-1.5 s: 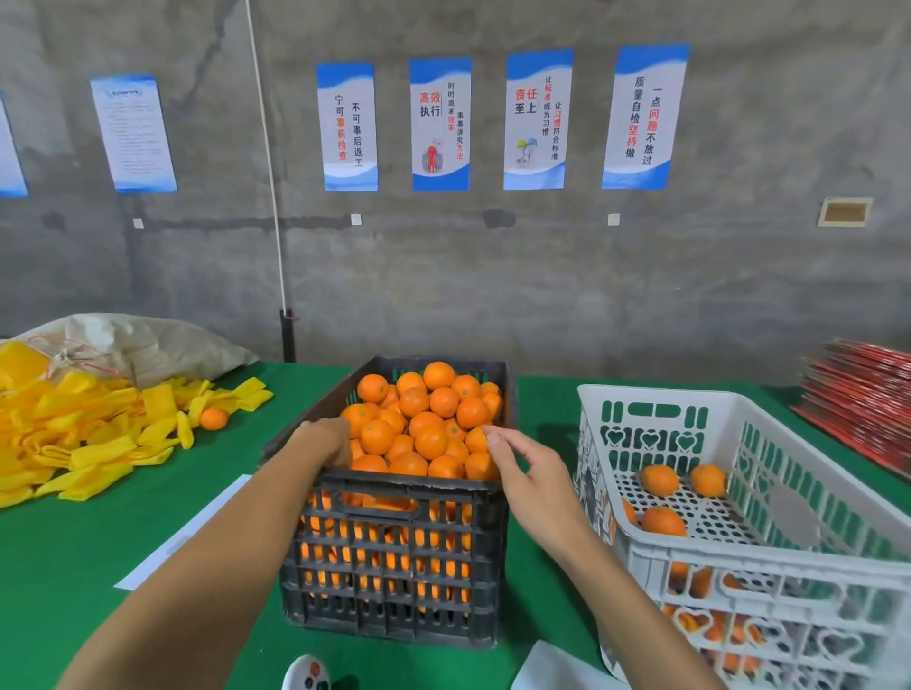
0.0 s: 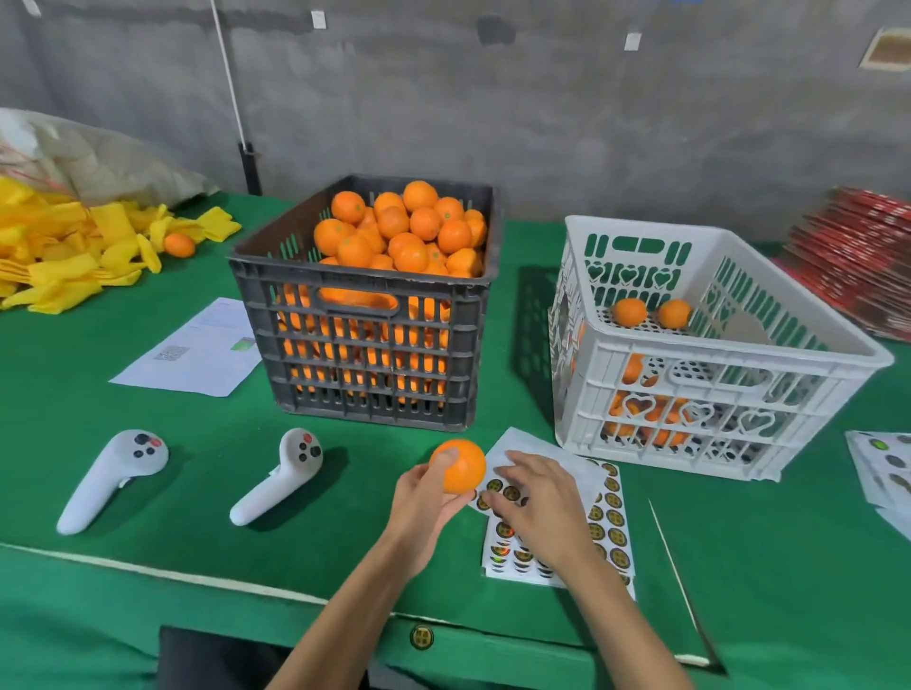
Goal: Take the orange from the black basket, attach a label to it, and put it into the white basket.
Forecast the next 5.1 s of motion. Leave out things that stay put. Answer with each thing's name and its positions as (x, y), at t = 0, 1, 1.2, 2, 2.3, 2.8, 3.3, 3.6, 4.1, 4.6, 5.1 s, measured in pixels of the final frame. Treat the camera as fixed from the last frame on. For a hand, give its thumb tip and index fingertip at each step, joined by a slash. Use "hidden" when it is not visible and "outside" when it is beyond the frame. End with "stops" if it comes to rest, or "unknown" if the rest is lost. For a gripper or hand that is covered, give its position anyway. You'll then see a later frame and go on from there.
orange: (458, 467) (459, 465) (455, 466) (461, 464) (461, 465) (462, 466) (465, 466) (468, 467) (465, 467) (474, 441) (566, 310)
left hand: (459, 451)/(445, 461) (454, 456)/(454, 455) (451, 453)/(448, 454) (455, 450)/(453, 456) (452, 450)/(450, 454) (453, 452)/(456, 454) (456, 452)/(456, 454) (457, 452)/(455, 454) (456, 452)/(457, 456) (469, 426)/(475, 433) (558, 301)/(556, 318)
right hand: (485, 490)/(495, 467) (479, 490)/(496, 466) (480, 486)/(490, 472) (486, 481)/(497, 466) (491, 471)/(493, 469) (485, 480)/(497, 458) (498, 467)/(491, 475) (505, 464)/(506, 482) (502, 467)/(500, 481) (504, 428)/(497, 425) (549, 341)/(595, 283)

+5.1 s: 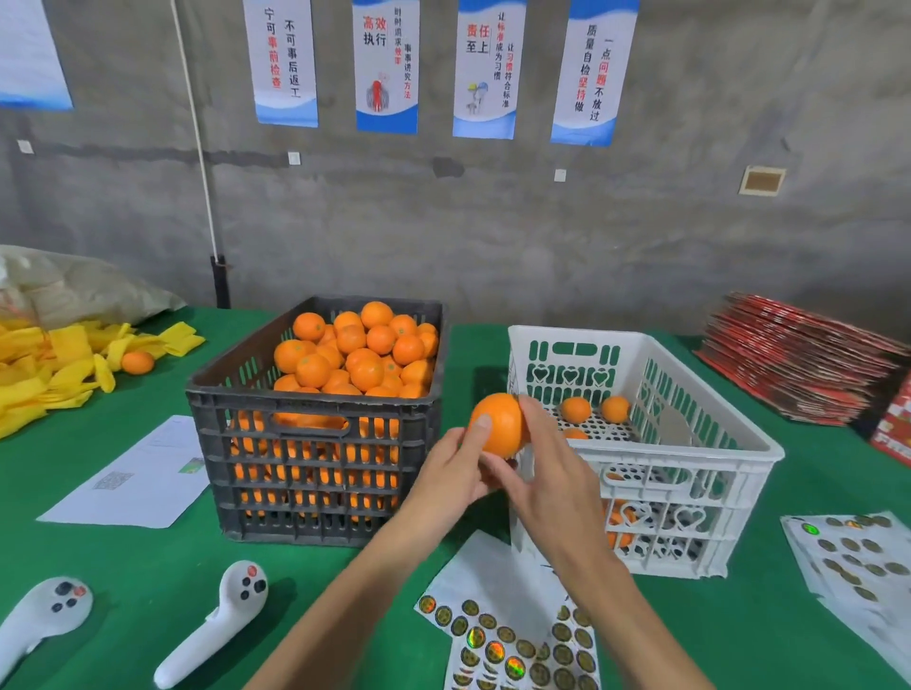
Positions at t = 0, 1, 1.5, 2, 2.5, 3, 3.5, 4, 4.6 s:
orange: hidden hidden (381, 331) (428, 445) (445, 575) (425, 573) (433, 573) (441, 566) (502, 440)
left hand: (490, 419)/(493, 431) (384, 376)/(382, 348) (394, 339)/(387, 318) (425, 451)/(420, 417) (443, 569)/(437, 552) (416, 569)/(415, 553) (424, 569)/(424, 551) (435, 559)/(432, 543) (495, 439)/(493, 431)
right hand: (484, 456)/(521, 401) (450, 353)/(468, 311) (438, 357)/(452, 317) (478, 478)/(466, 444) (461, 624)/(476, 589) (455, 607)/(467, 590) (465, 598)/(469, 606) (487, 542)/(482, 545) (490, 465)/(515, 423)

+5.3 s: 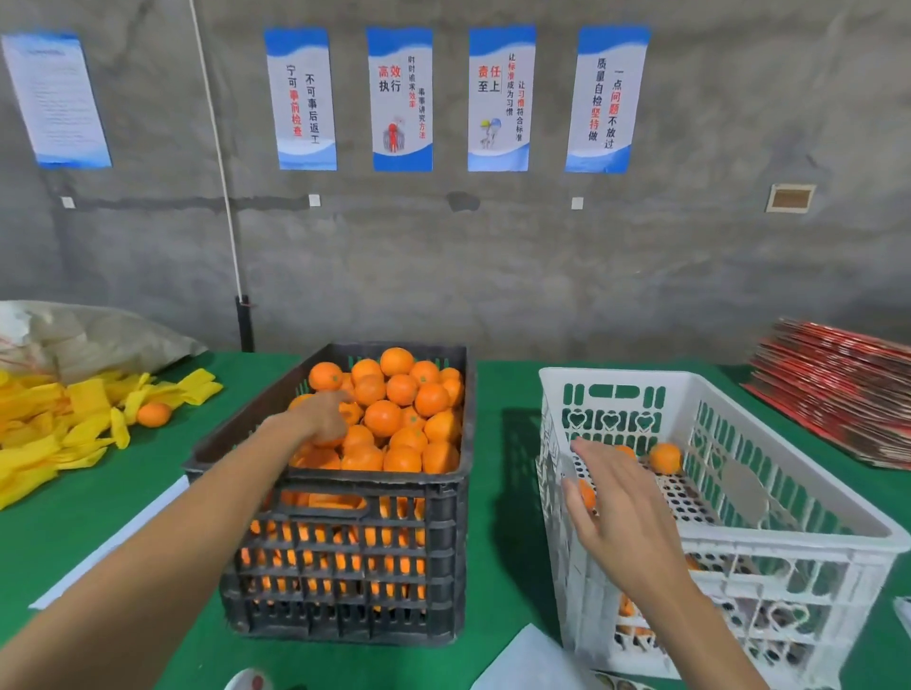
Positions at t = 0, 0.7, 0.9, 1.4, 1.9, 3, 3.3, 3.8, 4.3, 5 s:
orange: hidden (389, 383) (444, 457) outside outside outside outside (501, 666) (607, 478) hidden
mostly used sticker sheet: (534, 664) (534, 664) (534, 664) outside outside outside outside outside stops
left hand: (340, 427)/(350, 397) (404, 398)/(389, 360) (459, 483)/(440, 427) outside outside outside outside (492, 661)/(497, 655) (557, 492)/(549, 480) (340, 452)/(327, 431)
right hand: (571, 486)/(576, 450) (547, 502)/(545, 462) (545, 560)/(532, 529) outside outside outside outside (533, 685)/(525, 638) (596, 514)/(623, 455) (415, 438)/(415, 397)

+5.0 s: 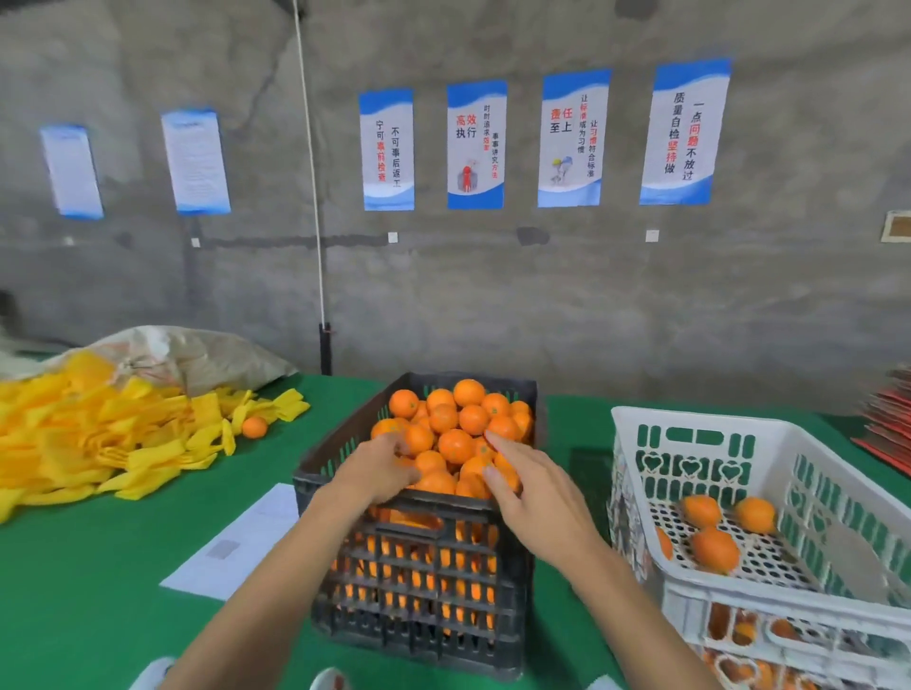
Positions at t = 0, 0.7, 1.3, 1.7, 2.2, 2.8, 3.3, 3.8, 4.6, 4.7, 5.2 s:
orange: hidden hidden (555, 555) outside outside outside outside outside outside stops
mostly used sticker sheet: (605, 684) (605, 684) (605, 684) (605, 684) outside outside outside outside outside outside outside
left hand: (418, 474)/(406, 453) (417, 509)/(395, 491) (580, 589)/(564, 538) outside outside outside outside outside outside stops
right hand: (489, 466)/(489, 427) (477, 459)/(465, 442) (588, 570)/(583, 546) outside outside outside outside outside outside outside outside

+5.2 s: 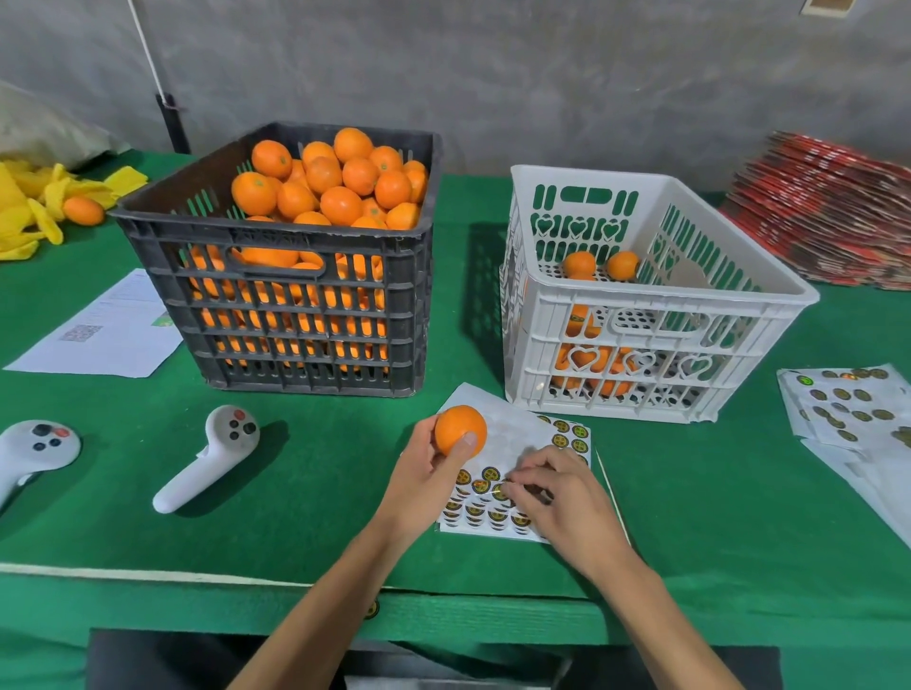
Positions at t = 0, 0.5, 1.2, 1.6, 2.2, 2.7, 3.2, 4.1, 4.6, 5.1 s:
orange: (460, 431) (458, 432) (456, 431) (438, 435) (431, 437) (402, 466) (416, 491) (432, 498) (427, 503) (366, 467)
mostly used sticker sheet: (497, 434) (493, 434) (489, 433) (475, 439) (469, 442) (484, 428) (428, 415) (434, 418) (440, 429) (423, 416)
round label sticker: hidden hidden hidden hidden hidden hidden hidden (456, 453) (478, 443) hidden
left hand: (473, 435)/(455, 417) (472, 438)/(454, 422) (469, 433)/(452, 420) (450, 434)/(432, 423) (441, 433)/(425, 428) (405, 431)/(406, 440) (440, 443)/(450, 453) (453, 439)/(428, 482) (450, 451)/(434, 467) (342, 385)/(372, 439)
right hand: (503, 489)/(506, 478) (488, 502)/(496, 475) (481, 505)/(486, 486) (466, 516)/(470, 486) (469, 510)/(468, 500) (482, 471)/(479, 468) (441, 466)/(439, 449) (462, 453)/(453, 448) (485, 440)/(476, 453) (417, 429)/(416, 430)

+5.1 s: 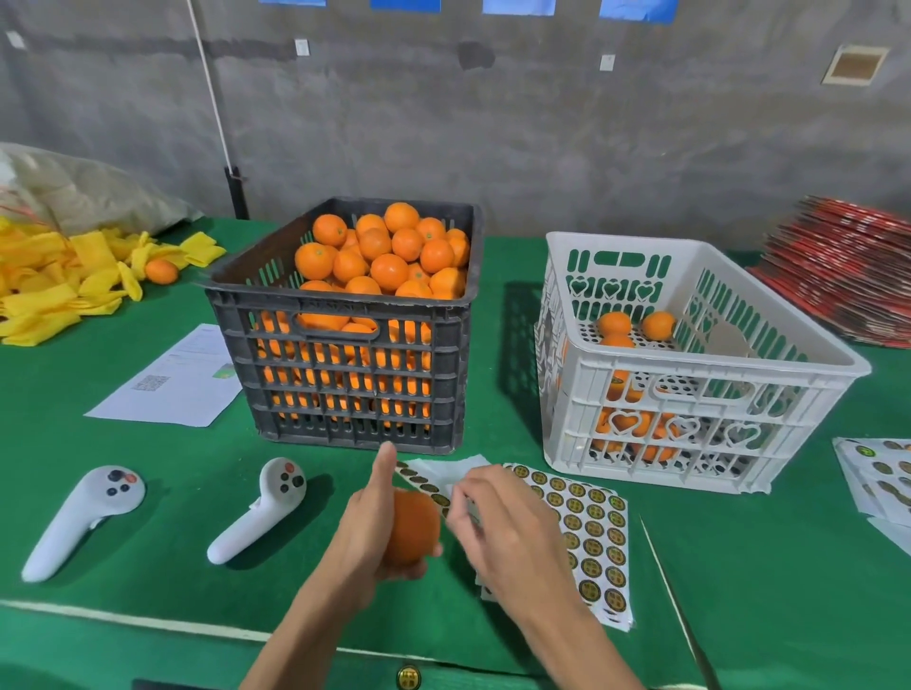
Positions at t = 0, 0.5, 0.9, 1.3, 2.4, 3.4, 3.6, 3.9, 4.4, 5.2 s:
orange: (410, 528) (426, 451) (594, 318) hidden hidden hidden hidden hidden hidden hidden
orange: hidden hidden hidden hidden (408, 364) (401, 514) (401, 555) (411, 570) (415, 570) (380, 535)
mostly used sticker sheet: (453, 481) (453, 481) (453, 481) (453, 481) (453, 481) (469, 492) (479, 488) (473, 483) (453, 472) (430, 477)
left hand: (391, 445)/(415, 498) (397, 382)/(439, 422) (475, 297)/(475, 312) (417, 274)/(412, 262) (436, 374)/(407, 340) (398, 498)/(401, 493) (384, 509)/(392, 519) (433, 494)/(443, 521) (445, 506)/(448, 512) (347, 475)/(363, 490)
right hand: (462, 491)/(461, 492) (412, 497)/(447, 416) (573, 354)/(620, 300) (589, 327)/(596, 292) (495, 459)/(481, 437) (455, 538)/(462, 538) (461, 513)/(464, 512) (447, 518)/(448, 507) (453, 516)/(453, 500) (428, 500)/(425, 493)

